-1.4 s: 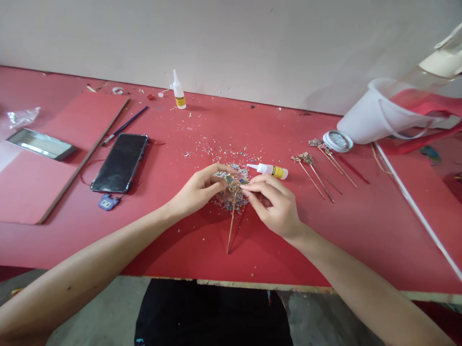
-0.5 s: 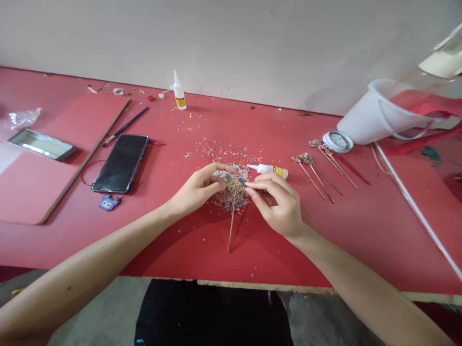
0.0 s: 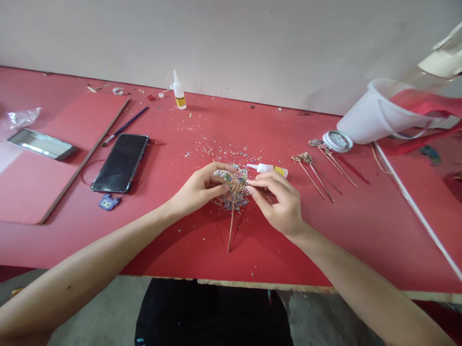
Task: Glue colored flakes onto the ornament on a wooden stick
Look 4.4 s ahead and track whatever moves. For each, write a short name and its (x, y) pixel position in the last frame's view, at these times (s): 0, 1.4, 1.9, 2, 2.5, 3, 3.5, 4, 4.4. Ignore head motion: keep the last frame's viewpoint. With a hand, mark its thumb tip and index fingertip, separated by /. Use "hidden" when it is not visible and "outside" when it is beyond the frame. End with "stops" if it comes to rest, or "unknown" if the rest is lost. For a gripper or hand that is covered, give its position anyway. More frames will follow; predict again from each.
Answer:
wooden stick with gold ornament: (234, 204) (223, 194) (222, 194) (222, 194) (222, 191) (220, 182) (220, 189) (222, 191) (218, 185)
left hand: (231, 188)/(236, 173) (221, 174)/(224, 162) (223, 175)/(224, 163) (223, 175)/(224, 163) (223, 175)/(223, 158) (220, 173)/(221, 150) (222, 176)/(224, 157) (223, 179)/(224, 158) (218, 173)/(219, 155)
right hand: (252, 190)/(247, 185) (249, 201)/(243, 197) (247, 207)/(241, 206) (247, 207)/(241, 206) (250, 198)/(244, 195) (249, 196)/(243, 193) (249, 195)/(245, 192) (249, 198)/(244, 195) (253, 188)/(247, 184)

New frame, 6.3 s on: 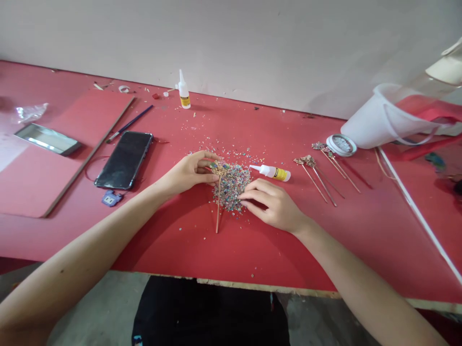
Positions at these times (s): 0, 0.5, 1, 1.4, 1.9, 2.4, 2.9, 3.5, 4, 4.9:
wooden stick with gold ornament: (219, 190) (219, 191) (219, 191) (220, 194) (230, 204) (231, 205) (232, 205) (231, 206) (232, 205) (224, 193)
left hand: (219, 178)/(221, 162) (219, 177)/(220, 161) (219, 178)/(221, 162) (221, 182)/(224, 164) (232, 194)/(238, 172) (233, 195)/(239, 175) (233, 197)/(239, 175) (232, 195)/(239, 174) (232, 193)/(238, 173) (223, 181)/(227, 162)
right hand: (246, 201)/(240, 199) (250, 204)/(243, 201) (248, 207)/(242, 207) (251, 198)/(247, 196) (257, 194)/(252, 190) (257, 194)/(252, 190) (259, 194)/(252, 190) (258, 195)/(251, 190) (258, 196)/(251, 191) (257, 191)/(252, 186)

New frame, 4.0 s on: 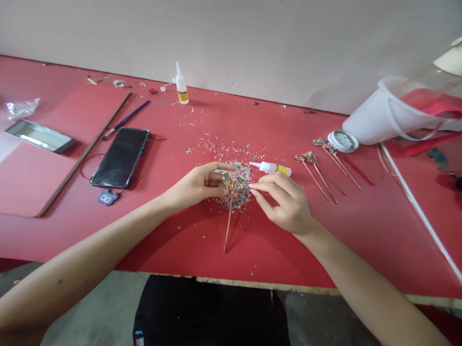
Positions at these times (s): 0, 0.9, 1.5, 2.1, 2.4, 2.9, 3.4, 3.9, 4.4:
wooden stick with gold ornament: (231, 203) (223, 191) stops
left hand: (231, 191)/(238, 170) (222, 178)/(227, 158) stops
right hand: (258, 193)/(251, 188) (258, 188)/(252, 184) (258, 188)/(255, 186) (255, 191)/(251, 190) (259, 186)/(255, 184) (259, 184)/(254, 182) (258, 180)/(254, 176) (257, 174)/(253, 171) (257, 174)/(254, 170)

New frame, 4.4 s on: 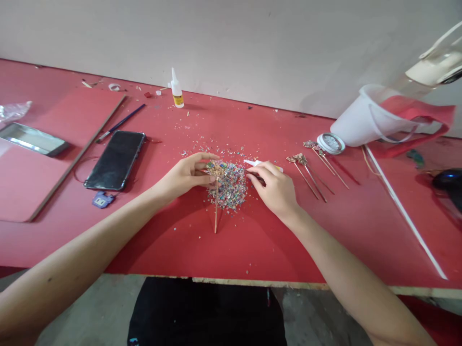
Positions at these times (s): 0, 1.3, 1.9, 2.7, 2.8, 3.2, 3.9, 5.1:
wooden stick with gold ornament: (217, 189) (218, 190) (217, 191) (217, 192) (217, 191) (218, 193) (222, 199) (221, 201)
left hand: (216, 177)/(220, 160) (218, 178)/(221, 160) (218, 179)/(221, 160) (217, 179)/(222, 161) (217, 179)/(222, 160) (218, 182)/(223, 162) (222, 188)/(228, 168) (222, 190)/(229, 169)
right hand: (250, 175)/(248, 172) (250, 174)/(246, 171) (251, 175)/(246, 172) (252, 175)/(247, 172) (252, 174)/(247, 172) (249, 181)/(247, 178) (245, 187)/(241, 185) (249, 191)/(241, 186)

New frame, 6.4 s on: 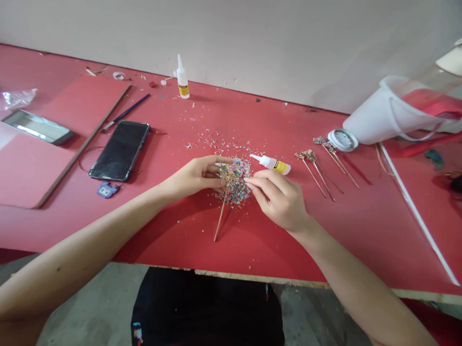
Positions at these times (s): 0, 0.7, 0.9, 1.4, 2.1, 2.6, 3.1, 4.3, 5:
wooden stick with gold ornament: (225, 195) (225, 195) (225, 196) (226, 196) (225, 196) (225, 195) (225, 195) (226, 195) (220, 186)
left hand: (227, 183)/(235, 164) (227, 183)/(236, 164) (226, 183)/(236, 164) (227, 183)/(236, 164) (227, 184)/(236, 164) (227, 184)/(236, 164) (227, 183)/(236, 163) (227, 184)/(237, 164) (221, 173)/(227, 154)
right hand: (254, 187)/(247, 182) (254, 187)/(246, 182) (255, 187)/(247, 181) (253, 187)/(247, 182) (253, 187)/(247, 182) (253, 187)/(246, 181) (254, 187)/(247, 180) (254, 187)/(246, 181) (263, 176)/(258, 171)

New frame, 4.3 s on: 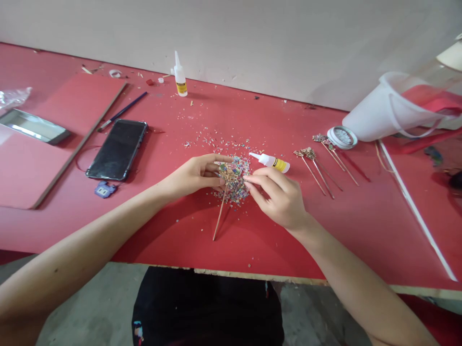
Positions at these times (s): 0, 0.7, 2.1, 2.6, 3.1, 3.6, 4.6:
wooden stick with gold ornament: (224, 194) (219, 185) (218, 184) (228, 200) (228, 200) (228, 200) (224, 200)
left hand: (226, 183)/(235, 163) (220, 172)/(225, 152) (218, 172)/(225, 153) (229, 185)/(236, 166) (230, 185)/(236, 167) (229, 184)/(236, 168) (233, 183)/(235, 169)
right hand: (252, 186)/(245, 179) (262, 174)/(257, 169) (262, 177)/(258, 174) (254, 190)/(249, 185) (254, 191)/(246, 186) stops

